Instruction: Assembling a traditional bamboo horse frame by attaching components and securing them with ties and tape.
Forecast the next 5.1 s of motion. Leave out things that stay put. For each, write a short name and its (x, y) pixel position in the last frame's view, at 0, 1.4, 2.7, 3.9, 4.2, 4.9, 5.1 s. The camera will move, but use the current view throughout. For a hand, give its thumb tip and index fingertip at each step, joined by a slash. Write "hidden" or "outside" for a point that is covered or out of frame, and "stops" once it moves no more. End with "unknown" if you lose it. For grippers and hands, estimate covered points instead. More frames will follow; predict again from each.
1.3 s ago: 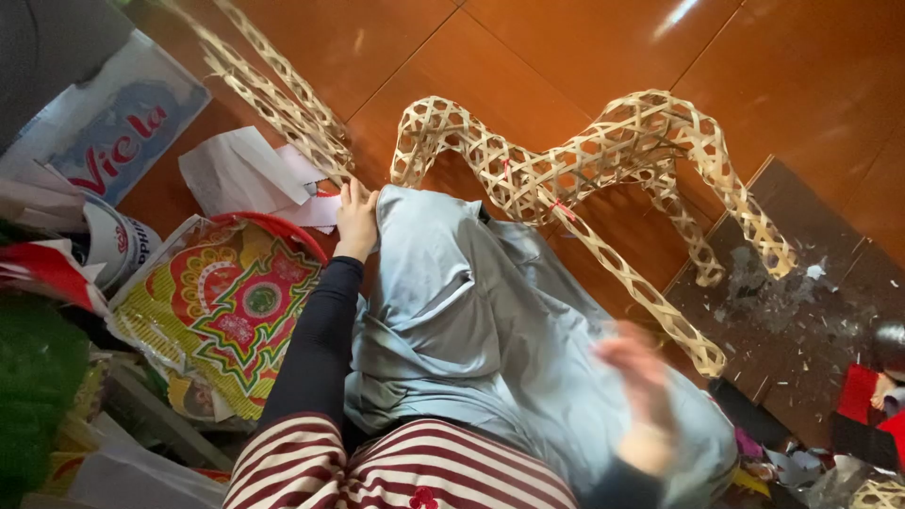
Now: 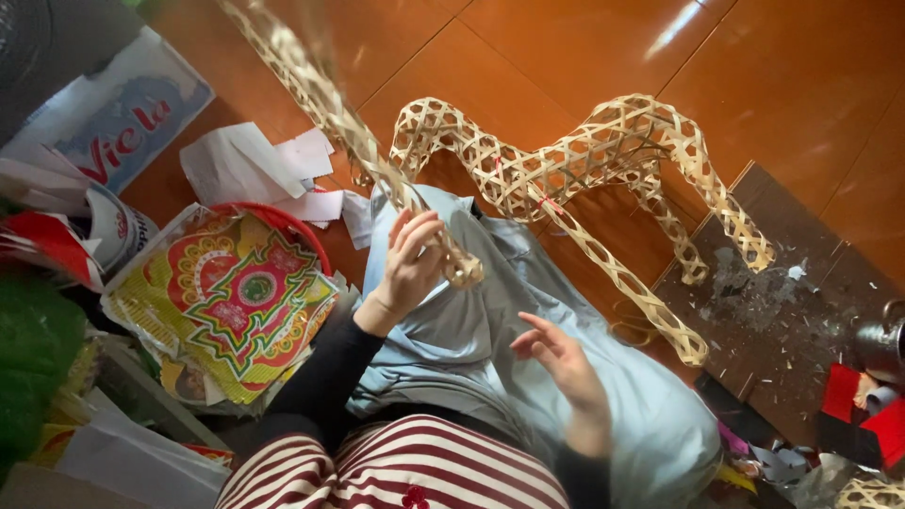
woven bamboo leg tube: (353, 139) (316, 105) (471, 258) (462, 299) (484, 293) (462, 303) (464, 302)
left hand: (447, 248)/(436, 252) (364, 170)/(348, 181) (408, 203)/(400, 181) (323, 167)/(323, 170) (341, 188)/(331, 175) (362, 189)/(390, 167) (366, 178)/(399, 153)
right hand: (535, 346)/(522, 317) (522, 346)/(511, 324) (530, 400)/(526, 350) (533, 421)/(525, 373) (534, 418)/(528, 368) (543, 419)/(517, 374) (538, 432)/(516, 381)

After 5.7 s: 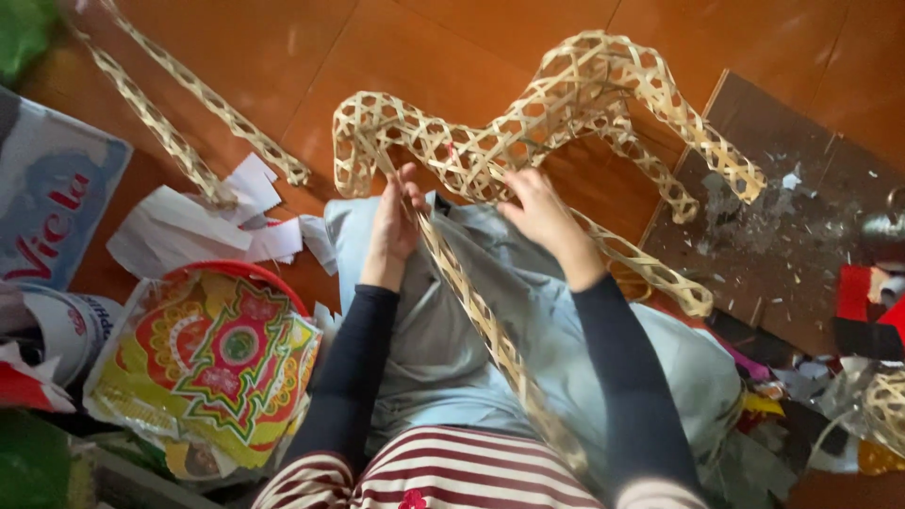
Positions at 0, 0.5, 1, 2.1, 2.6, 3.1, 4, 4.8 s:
woven bamboo horse frame: (530, 130) (525, 105) (571, 78) (719, 103) (714, 100) (706, 119) (659, 115) (661, 156)
woven bamboo leg tube: (484, 322) (468, 306) (333, 216) (414, 167) (449, 131) (440, 128) (450, 203) (549, 175)
left hand: (389, 177)/(410, 167) (381, 180)/(400, 176) (57, 120)/(163, 123) (565, 161)/(564, 145) (555, 154)/(561, 119) (579, 144)/(586, 117) (563, 172)/(559, 141) (597, 99)/(603, 128)
right hand: (497, 211)/(496, 184) (497, 169)/(509, 117) (544, 117)/(548, 60) (674, 197)/(692, 169) (664, 186)/(708, 148) (688, 205)/(709, 186) (636, 190)/(652, 167) unknown

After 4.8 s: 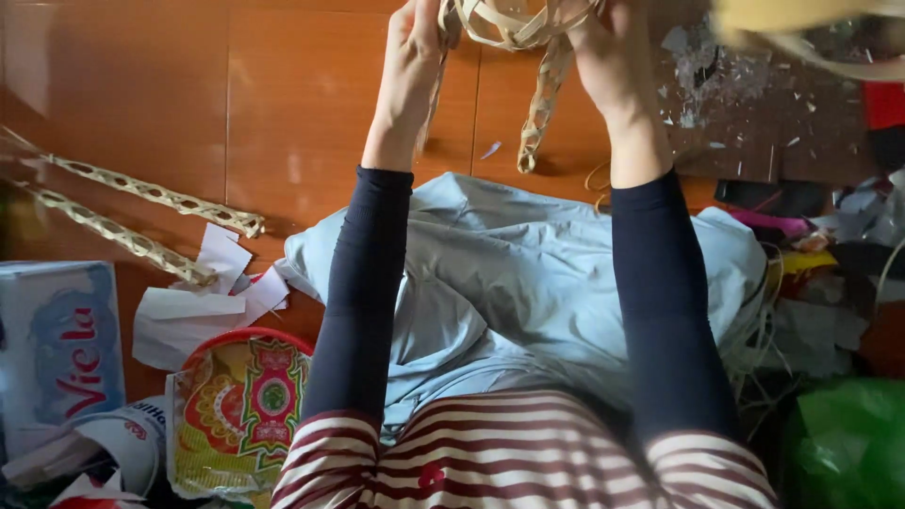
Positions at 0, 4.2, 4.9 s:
woven bamboo horse frame: (516, 17) outside (310, 234)
woven bamboo leg tube: (431, 99) (417, 89) (343, 356)
left hand: outside/(460, 21) outside (356, 263)/(356, 287)

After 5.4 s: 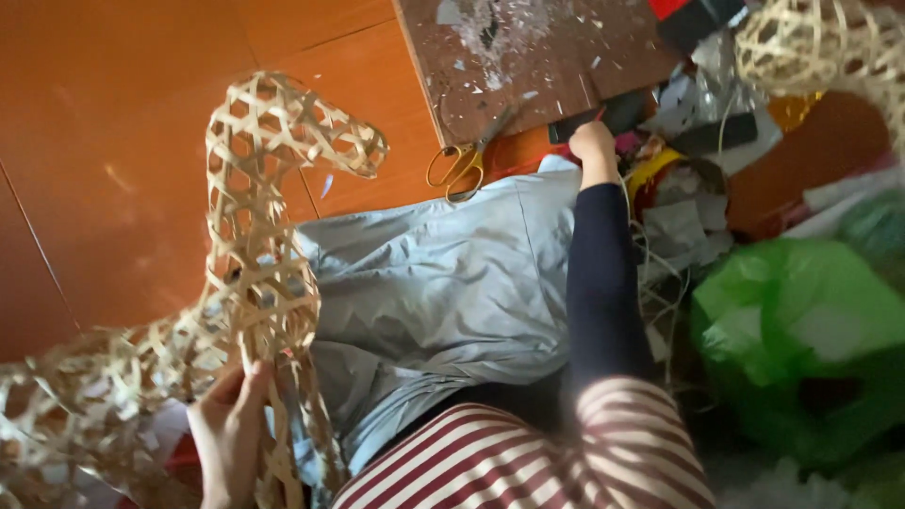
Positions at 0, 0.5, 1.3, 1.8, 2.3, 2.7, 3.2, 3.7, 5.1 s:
woven bamboo horse frame: (163, 361) (178, 334) (217, 313) (182, 339) (188, 327) (176, 330) (175, 341) (188, 328) (216, 337)
woven bamboo leg tube: (280, 445) (306, 470) (329, 436) (309, 467) (320, 459) (314, 465) (310, 475) (314, 462) (333, 471)
red ribbon tie: (597, 119) (434, 211) (358, 288) (314, 333) (205, 345) (204, 358) (269, 406) (225, 384) (273, 340)
left hand: (259, 365)/(271, 372) (262, 337)/(283, 340) (292, 333)/(290, 316) (273, 338)/(272, 342) (301, 327)/(300, 319) (292, 334)/(280, 330) (286, 330)/(267, 327) (272, 348)/(259, 348) (329, 332)/(313, 320)
right hand: (580, 120)/(580, 119) (442, 197)/(438, 185) (321, 323)/(318, 319) (337, 314)/(340, 319) (301, 326)/(277, 325) (310, 335)/(298, 333) (308, 310)/(289, 301) (324, 303)/(318, 301) (313, 332)/(306, 328)

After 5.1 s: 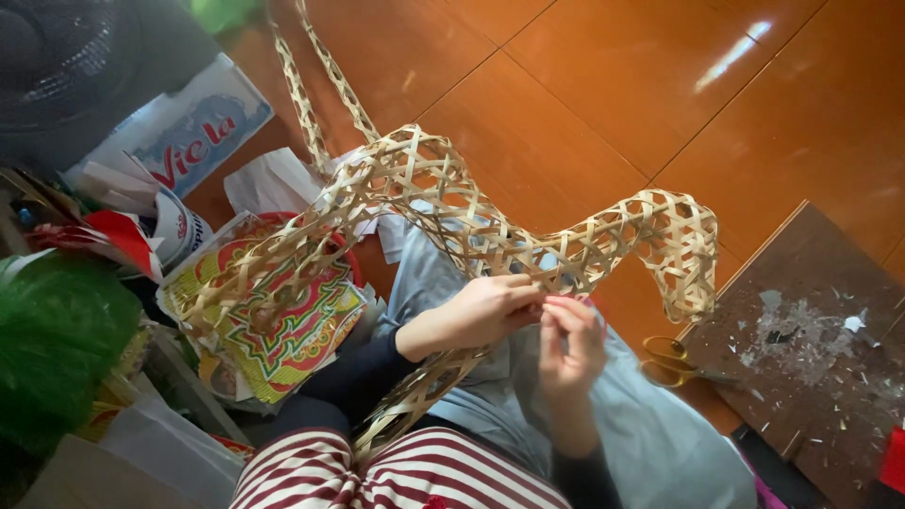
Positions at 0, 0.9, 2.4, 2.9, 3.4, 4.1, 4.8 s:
woven bamboo horse frame: (488, 238) (481, 242) (487, 234) (481, 237) (489, 235) (482, 235) (476, 217)
woven bamboo leg tube: (424, 385) (426, 392) (427, 389) (428, 392) (426, 391) (427, 384) (427, 365)
red ribbon tie: (554, 298) (568, 291) (546, 321) (529, 306) (542, 315) (563, 329) (550, 223)
left hand: (538, 322)/(540, 304) (536, 326)/(542, 305) (532, 309)/(549, 289) (526, 313)/(526, 294) (516, 319)/(523, 303) (546, 333)/(565, 308) (552, 281)/(552, 281)
right hand: (544, 314)/(547, 308) (561, 312)/(551, 286) (532, 310)/(540, 302) (537, 319)/(530, 312) (543, 313)/(536, 305) (582, 348)/(594, 312) (667, 360)/(682, 355)

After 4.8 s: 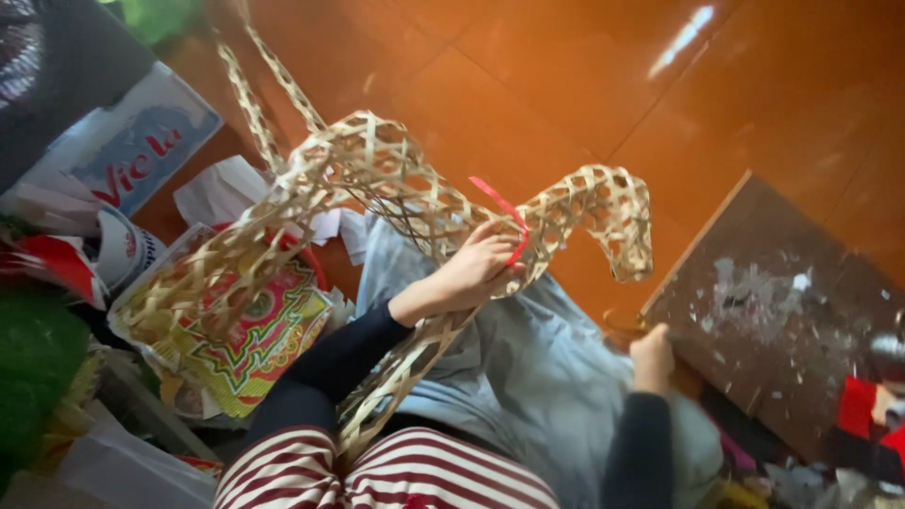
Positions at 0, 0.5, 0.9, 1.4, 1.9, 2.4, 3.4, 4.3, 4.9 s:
woven bamboo horse frame: (438, 215) (452, 215) (458, 214) (451, 205) (457, 230) (440, 198) (458, 222) (478, 122) (533, 87)
woven bamboo leg tube: (403, 368) (412, 354) (414, 353) (406, 358) (398, 381) (414, 358) (401, 372) (441, 293) (529, 227)
red ribbon tie: (512, 215) (482, 222) (490, 225) (476, 271) (515, 360) (480, 257) (553, 300) (620, 327) (582, 288)
yellow-handled scissors: (633, 332) (674, 331) (686, 345) (576, 341) (521, 338) (553, 296) (656, 346) stops
left hand: (518, 272)/(520, 272) (516, 270)/(521, 276) (521, 268)/(527, 275) (509, 245)/(498, 250) (520, 321)/(517, 315) (479, 223)/(487, 221) (544, 302)/(558, 300) (559, 214)/(550, 194) (611, 143)/(606, 61)
right hand: (640, 340)/(653, 334) (635, 318)/(655, 327) (652, 333)/(664, 337) (569, 355)/(575, 331) (506, 328)/(520, 312) (528, 306)/(566, 284) (607, 314)/(597, 309) (618, 332)/(605, 333) (579, 299)/(570, 300)

